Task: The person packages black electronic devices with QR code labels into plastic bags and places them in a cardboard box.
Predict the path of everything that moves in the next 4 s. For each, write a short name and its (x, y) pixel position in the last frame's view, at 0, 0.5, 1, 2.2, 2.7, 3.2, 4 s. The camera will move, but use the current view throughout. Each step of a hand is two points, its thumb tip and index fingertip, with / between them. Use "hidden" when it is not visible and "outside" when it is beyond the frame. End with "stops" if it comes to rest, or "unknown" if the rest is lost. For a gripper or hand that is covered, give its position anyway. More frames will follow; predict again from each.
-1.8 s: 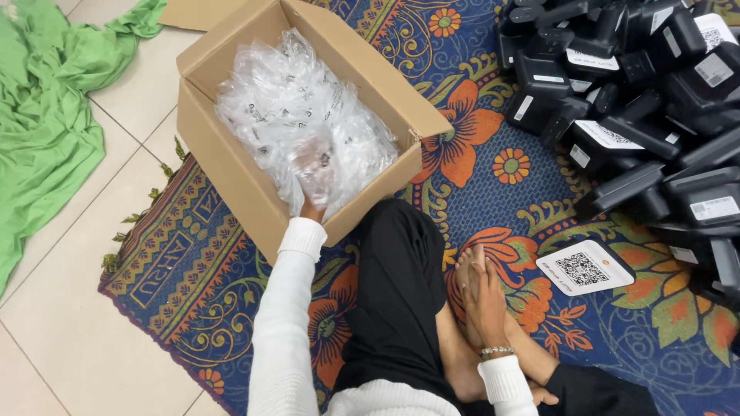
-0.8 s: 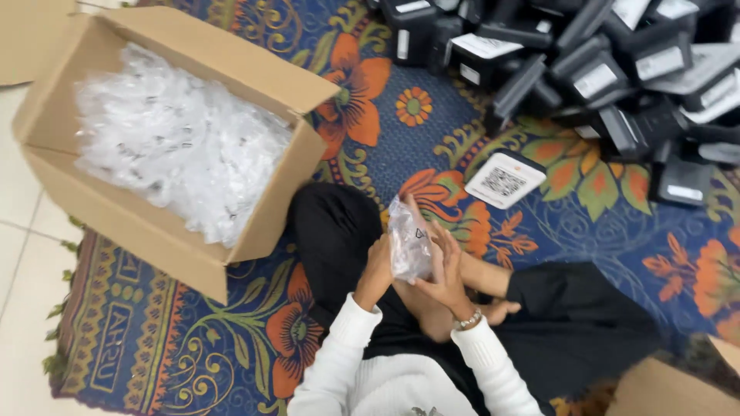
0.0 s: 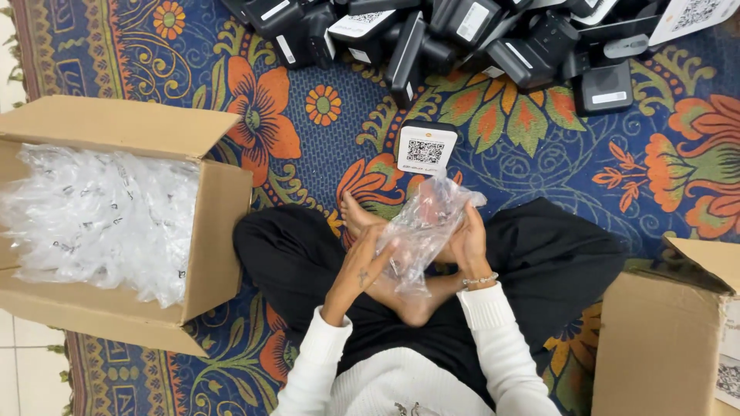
clear plastic bag: (425, 229) (451, 253) (467, 244) (412, 255) (387, 259) (358, 262) (355, 243)
left hand: (395, 245)/(386, 227) (467, 210)/(469, 201) (480, 207)/(478, 204) (362, 223)/(360, 219) (342, 228)/(340, 224) (328, 227)/(329, 224) (314, 227)/(313, 223)
right hand: (470, 203)/(454, 193) (487, 211)/(472, 204) (489, 208)/(479, 204) (474, 244)/(466, 239) (454, 253)/(447, 249) (419, 272)/(414, 265) (471, 213)/(471, 208)

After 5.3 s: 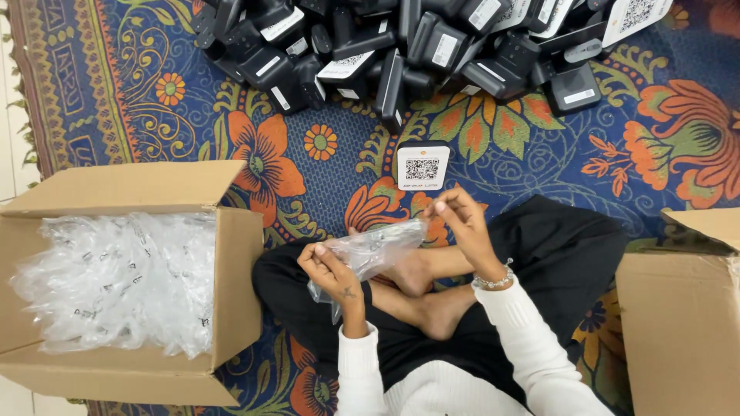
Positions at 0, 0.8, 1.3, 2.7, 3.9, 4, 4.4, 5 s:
clear plastic bag: (368, 253) (368, 258) (368, 260) (408, 238) (436, 235) (433, 236) (437, 235) (431, 219)
left hand: (320, 249)/(320, 245) (335, 248)/(333, 244) (328, 251)/(328, 248) (354, 184)/(367, 184) (349, 214)/(345, 205) (350, 215)/(339, 206) (348, 220)/(338, 210) (348, 215)/(344, 202)
right hand: (439, 205)/(438, 206) (433, 211)/(425, 213) (430, 231)/(425, 225) (435, 225)/(417, 188) (507, 206)/(519, 195) (505, 208)/(515, 197) (517, 209)/(524, 203) (512, 202)/(518, 202)

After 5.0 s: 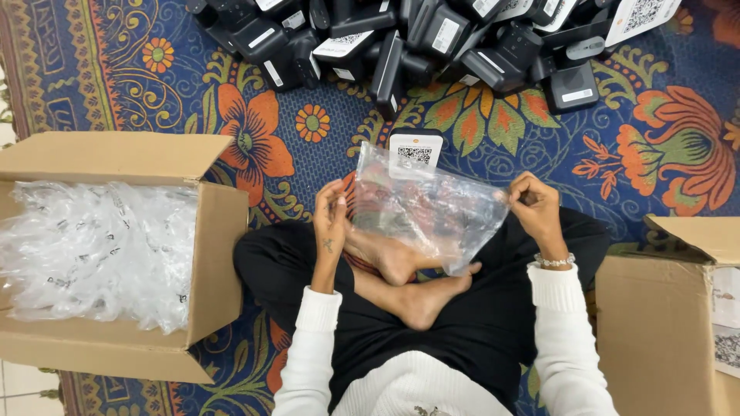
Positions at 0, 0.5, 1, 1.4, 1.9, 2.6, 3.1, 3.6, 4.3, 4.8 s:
clear plastic bag: (425, 208) (430, 206) (420, 198) (408, 178) (405, 182) (405, 191) (403, 194) (400, 207) (391, 209) (386, 214)
left hand: (342, 198)/(338, 184) (365, 181)/(361, 172) (353, 192)/(355, 183) (358, 198)/(353, 183) (355, 200)/(351, 186) (343, 195)/(336, 181) (339, 196)/(334, 183) (342, 202)/(340, 191) (335, 223)/(333, 210) (329, 226)/(326, 214)
right hand: (508, 197)/(514, 198) (503, 202)/(515, 206) (490, 188)/(499, 186) (463, 199)/(468, 180) (456, 200)/(459, 192) (480, 227)/(483, 223) (475, 225)/(474, 220) (461, 227)/(459, 229) (458, 211)/(452, 219) (449, 226)/(446, 226)

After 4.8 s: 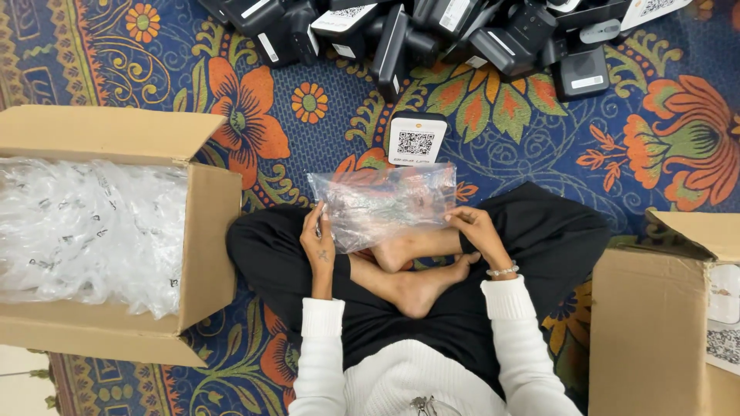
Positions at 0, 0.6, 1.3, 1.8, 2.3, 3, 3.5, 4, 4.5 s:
clear plastic bag: (384, 203) (365, 204) (359, 207) (372, 194) (361, 184) (350, 127) (344, 160) stops
left hand: (325, 215)/(322, 202) (316, 226)/(315, 210) (319, 238)/(319, 223) (304, 212)/(298, 195) (316, 196)/(298, 177) (372, 176)/(369, 163) (370, 170)/(364, 151) (386, 191)/(382, 171) (392, 192)/(387, 172)
right hand: (448, 217)/(445, 216) (412, 196)/(412, 204) (401, 180)/(397, 179) (441, 176)/(442, 178) (425, 177)/(424, 181) (396, 184)/(396, 178) (410, 177)/(413, 166) (409, 175)/(414, 163) (413, 178)/(421, 173)

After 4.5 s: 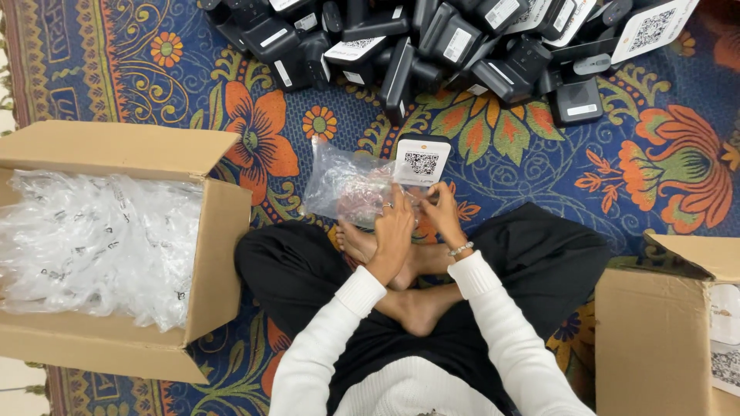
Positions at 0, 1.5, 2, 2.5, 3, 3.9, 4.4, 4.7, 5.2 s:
clear plastic bag: (358, 185) (333, 209) (346, 212) (349, 213) (320, 212) (350, 214) (354, 193) (394, 200) (419, 224)
black device with white QR code face: (421, 162) (442, 224) (447, 229) (441, 207) (430, 214) (434, 229) (436, 219) (421, 214) (415, 215)
left hand: (402, 212)/(397, 193) (398, 223)/(404, 182) (410, 230)/(422, 189) (418, 241)/(420, 186) (396, 233)/(396, 179) (401, 239)/(416, 183) (395, 233)/(409, 188) (455, 262)/(463, 227) (474, 272)/(492, 244)
right hand: (421, 199)/(429, 194) (466, 198)/(447, 200) (462, 204)/(444, 202) (464, 205)/(448, 200) (456, 216)/(457, 200) (458, 215)/(440, 206) (459, 216)/(456, 201) (456, 229)/(458, 214) (446, 235)/(446, 216)

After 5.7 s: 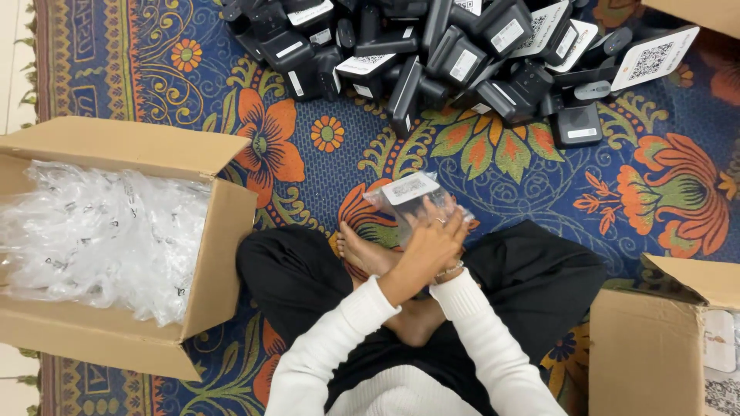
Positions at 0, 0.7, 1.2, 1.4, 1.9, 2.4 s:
clear plastic bag: (416, 206) (413, 204) (416, 208) (420, 211) (419, 229) (416, 231)
black device with white QR code face: (414, 200) (411, 197) (414, 202) (420, 207) (419, 226) (418, 229)
left hand: (449, 249)/(463, 216) (389, 235)/(393, 215) (389, 235)/(388, 230) (389, 234)/(390, 233) (389, 238)/(397, 231) (400, 236)/(400, 208)
right hand: (432, 221)/(432, 203) (451, 215)/(444, 192) (462, 212)/(462, 204) (464, 228)/(463, 217) (450, 233)/(452, 225) (444, 239)/(441, 209)

